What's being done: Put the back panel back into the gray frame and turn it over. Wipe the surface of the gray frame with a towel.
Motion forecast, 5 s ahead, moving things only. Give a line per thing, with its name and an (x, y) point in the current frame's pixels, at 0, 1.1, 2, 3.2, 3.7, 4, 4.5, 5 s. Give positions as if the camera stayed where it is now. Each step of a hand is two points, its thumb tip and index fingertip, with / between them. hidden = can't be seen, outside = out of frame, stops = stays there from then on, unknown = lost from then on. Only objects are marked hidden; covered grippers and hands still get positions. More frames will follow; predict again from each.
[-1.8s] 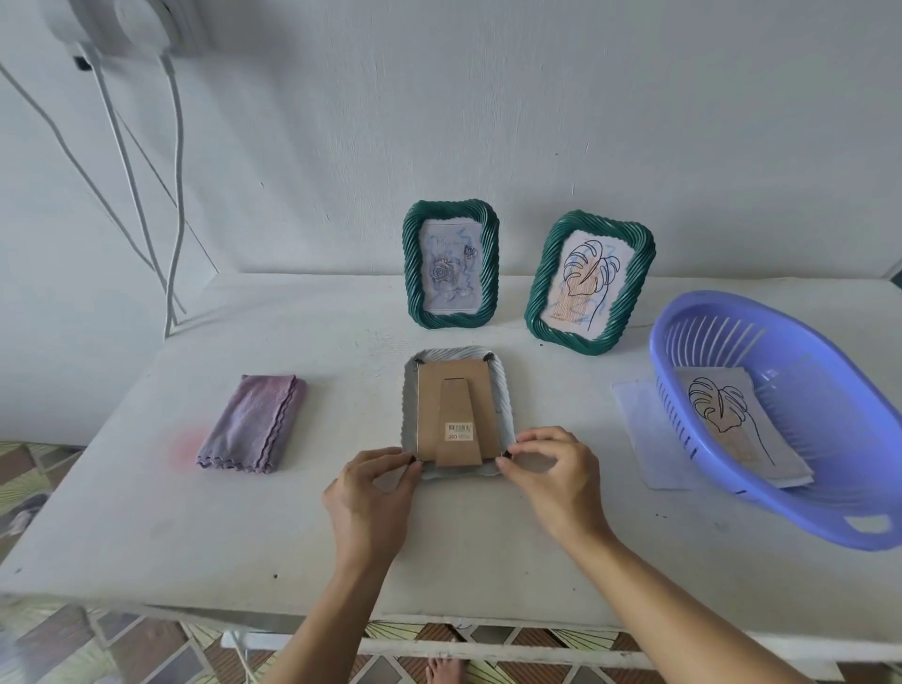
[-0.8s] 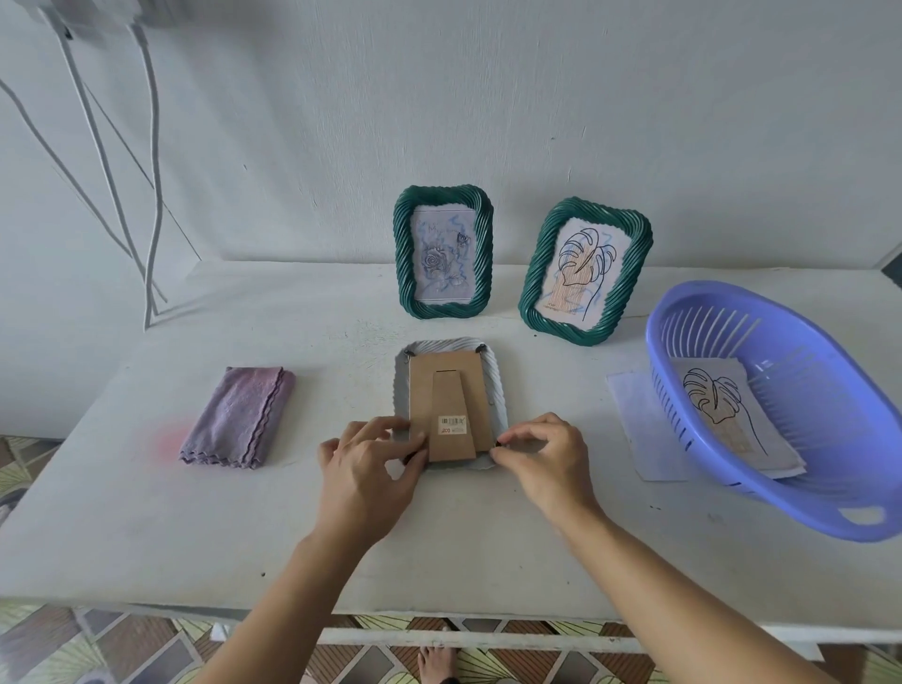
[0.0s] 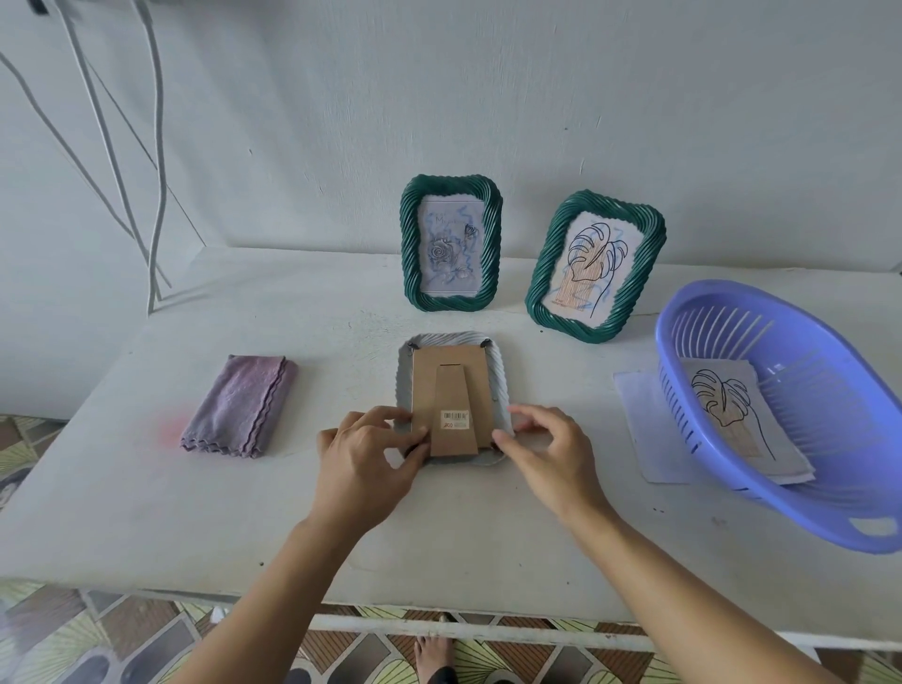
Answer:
gray picture frame: (452, 399) (440, 337) (437, 387) (441, 400) (434, 411) (434, 411) (436, 396) (431, 400)
purple towel: (240, 405) (240, 405) (240, 405) (250, 399) (393, 353) (436, 350) stops
left hand: (426, 445)/(428, 439) (476, 366)/(462, 337) (382, 381)/(402, 349) (244, 385)/(248, 355) (371, 327)/(382, 302) (406, 336)/(413, 311) (399, 406)/(400, 355) (396, 405)/(399, 358)
right hand: (496, 433)/(503, 412) (483, 342)/(473, 327) (475, 358)/(471, 345) (477, 363)/(479, 344) (424, 342)/(422, 314) (459, 336)/(483, 296) (441, 363)/(438, 333) (441, 374)/(427, 362)

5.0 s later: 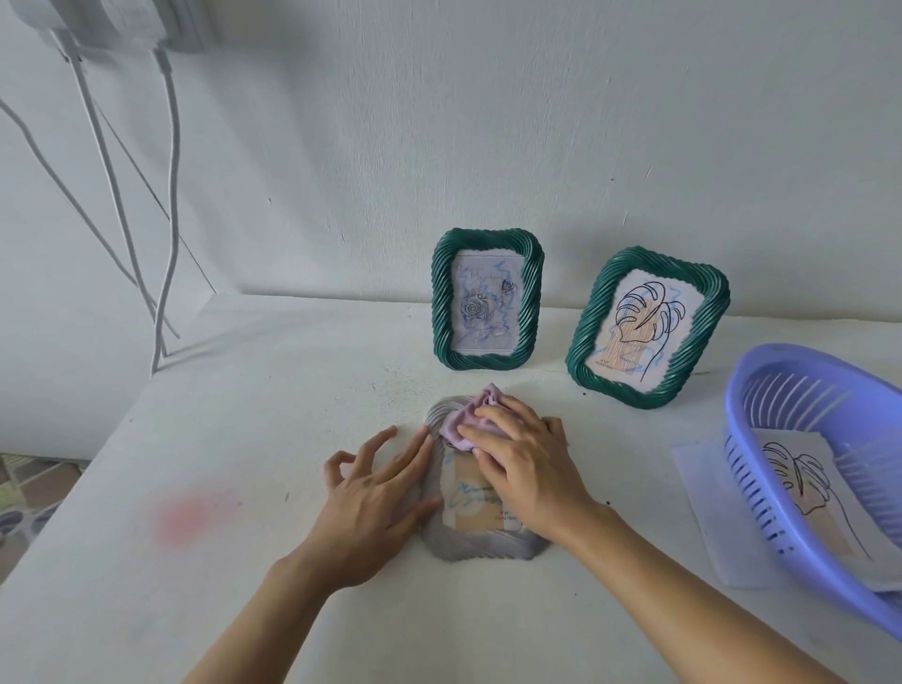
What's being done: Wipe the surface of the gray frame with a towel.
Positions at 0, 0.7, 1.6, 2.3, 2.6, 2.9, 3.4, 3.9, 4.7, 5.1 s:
gray picture frame: (476, 491) (476, 480) (478, 472) (485, 478) (484, 481) (482, 476) (481, 476) stops
purple towel: (472, 420) (494, 476) (470, 503) (499, 413) (463, 433) (507, 430) (509, 444) (456, 458) (505, 402) (499, 473)
right hand: (480, 450)/(463, 434) (519, 489)/(500, 500) (482, 503)/(467, 526) (513, 435)/(488, 428) (484, 456)/(452, 453) (524, 444)/(511, 455) (517, 456)/(518, 473) (476, 479)/(450, 495) (518, 420)/(508, 430) (525, 477)/(510, 502)

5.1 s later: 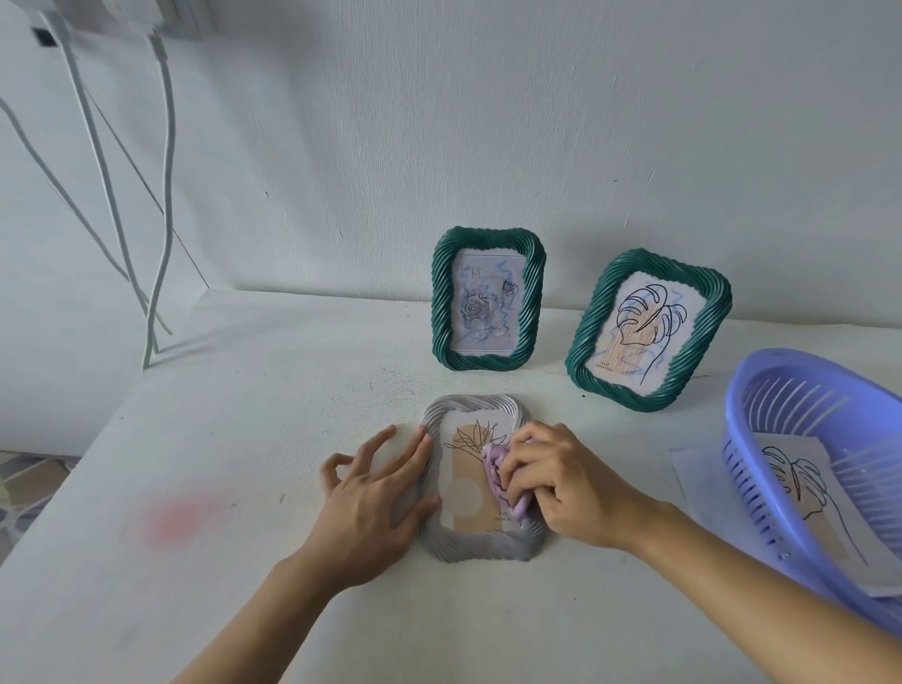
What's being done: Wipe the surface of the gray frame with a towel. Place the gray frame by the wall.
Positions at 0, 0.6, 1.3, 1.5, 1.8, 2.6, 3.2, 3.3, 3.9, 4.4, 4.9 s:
gray picture frame: (479, 477) (493, 549) (493, 549) (493, 549) (493, 549) (493, 549) (487, 482) (485, 479) (473, 445) (391, 392) (330, 283)
purple towel: (500, 477) (475, 417) (428, 463) (441, 473) (443, 465) (292, 443) (266, 460) (279, 461) stops
left hand: (437, 492)/(433, 432) (470, 409)/(463, 397) (424, 428)/(439, 429) (414, 412)/(440, 409) (423, 432)/(444, 433) (308, 464)/(291, 459) (375, 457)/(358, 443) (406, 447)/(391, 440) (415, 409)/(415, 392) (338, 351)/(347, 322) (286, 273)/(299, 259)
right hand: (525, 480)/(510, 505) (485, 403)/(486, 373) (438, 441)/(458, 405) (449, 434)/(454, 413) (456, 414)/(454, 415) (502, 456)/(509, 428) (518, 447)/(524, 420) (519, 444)/(530, 427) (509, 421)/(522, 404) (452, 337)/(441, 338) (394, 254)/(396, 218)

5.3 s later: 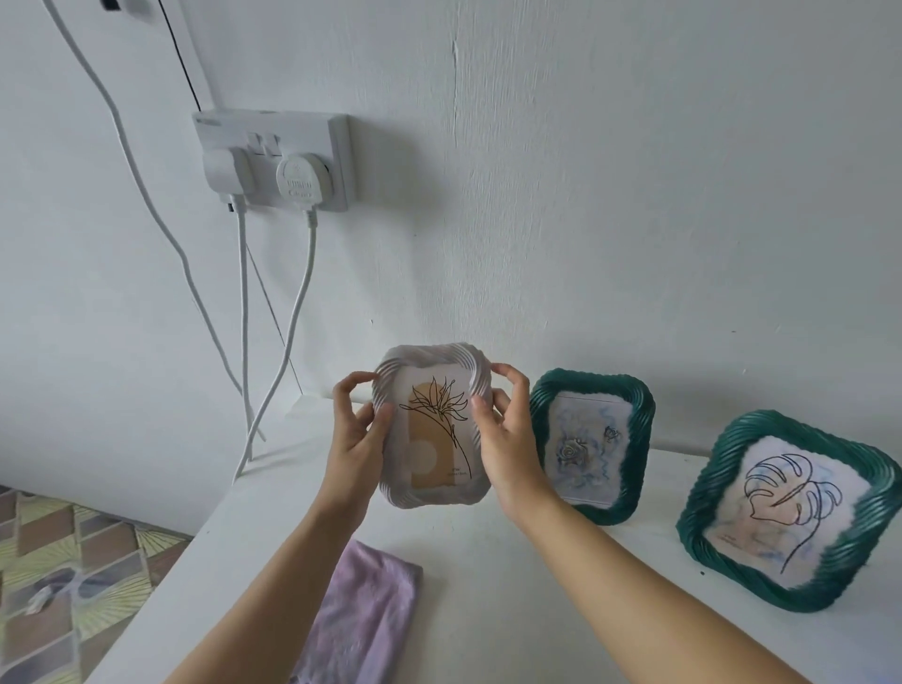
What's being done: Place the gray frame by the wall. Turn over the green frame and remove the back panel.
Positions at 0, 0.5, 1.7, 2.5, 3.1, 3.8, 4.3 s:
green picture frame: (589, 446) (589, 446) (589, 446) (590, 450) (622, 557) outside outside
white paper with blue flower drawing: (588, 448) (588, 448) (588, 448) (589, 451) (620, 551) outside outside
left hand: (389, 402)/(380, 380) (394, 409)/(385, 381) (497, 437)/(501, 418) (537, 447)/(527, 402) (543, 525)/(550, 477) outside/(526, 637) (526, 678)/(519, 618)
right hand: (476, 393)/(484, 367) (469, 406)/(477, 379) (647, 449)/(646, 443) (639, 442)/(639, 424) (695, 528)/(689, 495) outside/(659, 668) outside

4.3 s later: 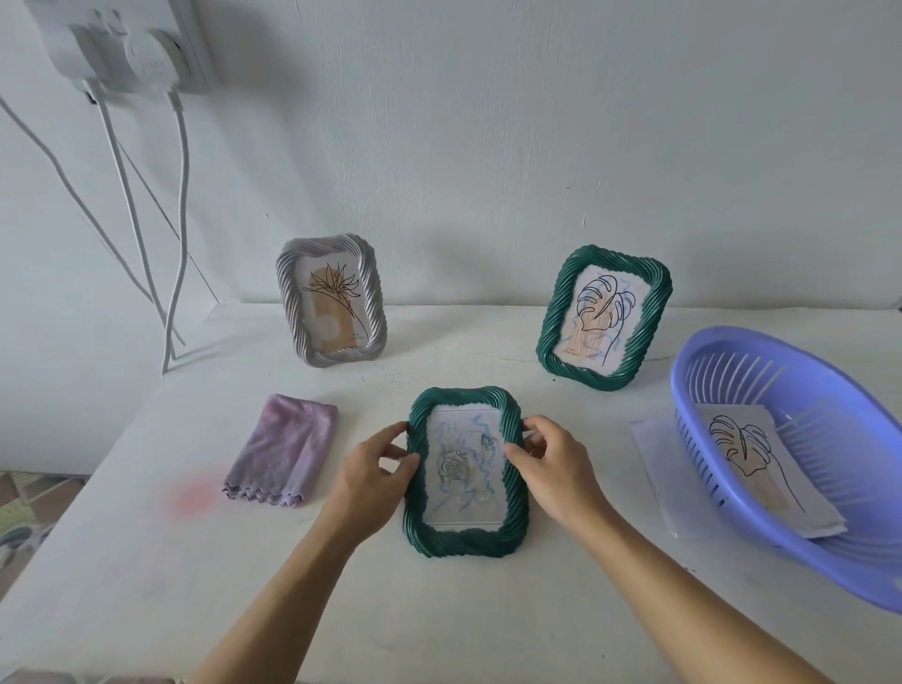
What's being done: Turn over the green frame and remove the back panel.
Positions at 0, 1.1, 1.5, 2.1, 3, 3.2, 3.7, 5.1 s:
green picture frame: (467, 471) (456, 446) (459, 462) (468, 465) stops
left hand: (413, 448)/(410, 418) (425, 372)/(451, 375) (424, 442)/(412, 397) (433, 448)/(428, 407) (431, 446)/(423, 406) (433, 443)/(427, 401) (424, 440)/(417, 399) (412, 508)/(422, 478)
right hand: (506, 444)/(510, 437) (434, 394)/(428, 384) (453, 457)/(447, 427) (493, 424)/(499, 406) (494, 429)/(498, 403) (495, 427)/(497, 399) (505, 425)/(512, 401) (532, 492)/(518, 484)

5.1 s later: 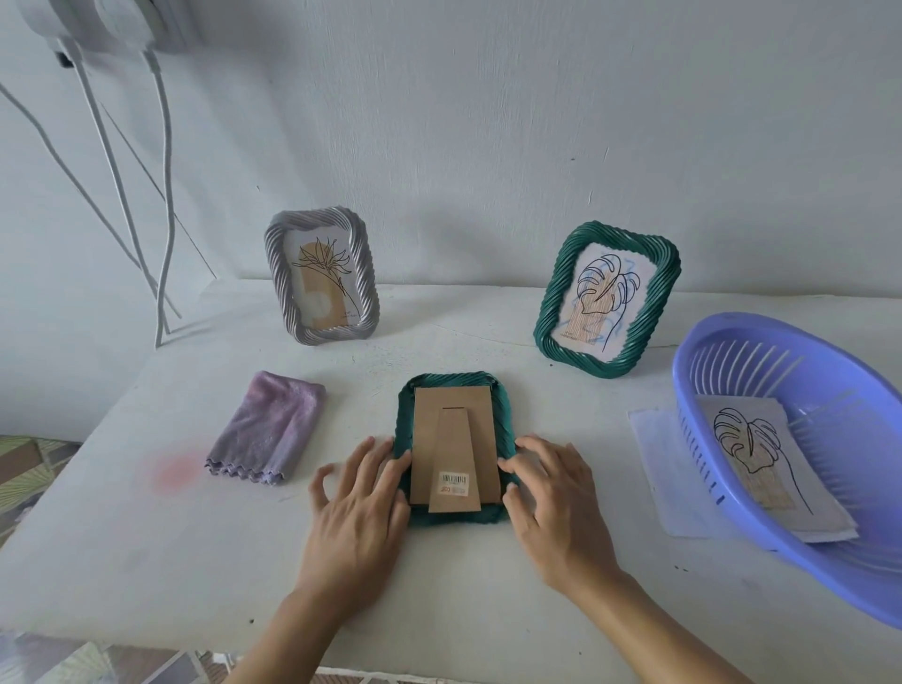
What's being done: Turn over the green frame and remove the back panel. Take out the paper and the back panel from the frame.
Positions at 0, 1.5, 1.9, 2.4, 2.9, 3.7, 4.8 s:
green picture frame: (455, 447) (448, 448) (451, 478) (450, 452) (441, 454) stops
brown cardboard back panel: (454, 447) (466, 441) (459, 412) (352, 428) (364, 447) (357, 451) (379, 454)
white paper with blue flower drawing: hidden hidden (452, 492) (433, 464) (437, 466) (441, 452) (474, 419)
left hand: (392, 494)/(406, 462) (474, 443)/(453, 434) (438, 390)/(440, 404) (336, 406)/(346, 401) (366, 437)/(373, 425) (358, 434)/(360, 409) (394, 442)/(393, 424)
right hand: (518, 482)/(505, 473) (510, 444)/(506, 427) (514, 454)/(509, 431) (512, 447)/(506, 432) (459, 450)/(471, 427) (472, 451)/(483, 427) (540, 408)/(538, 409)

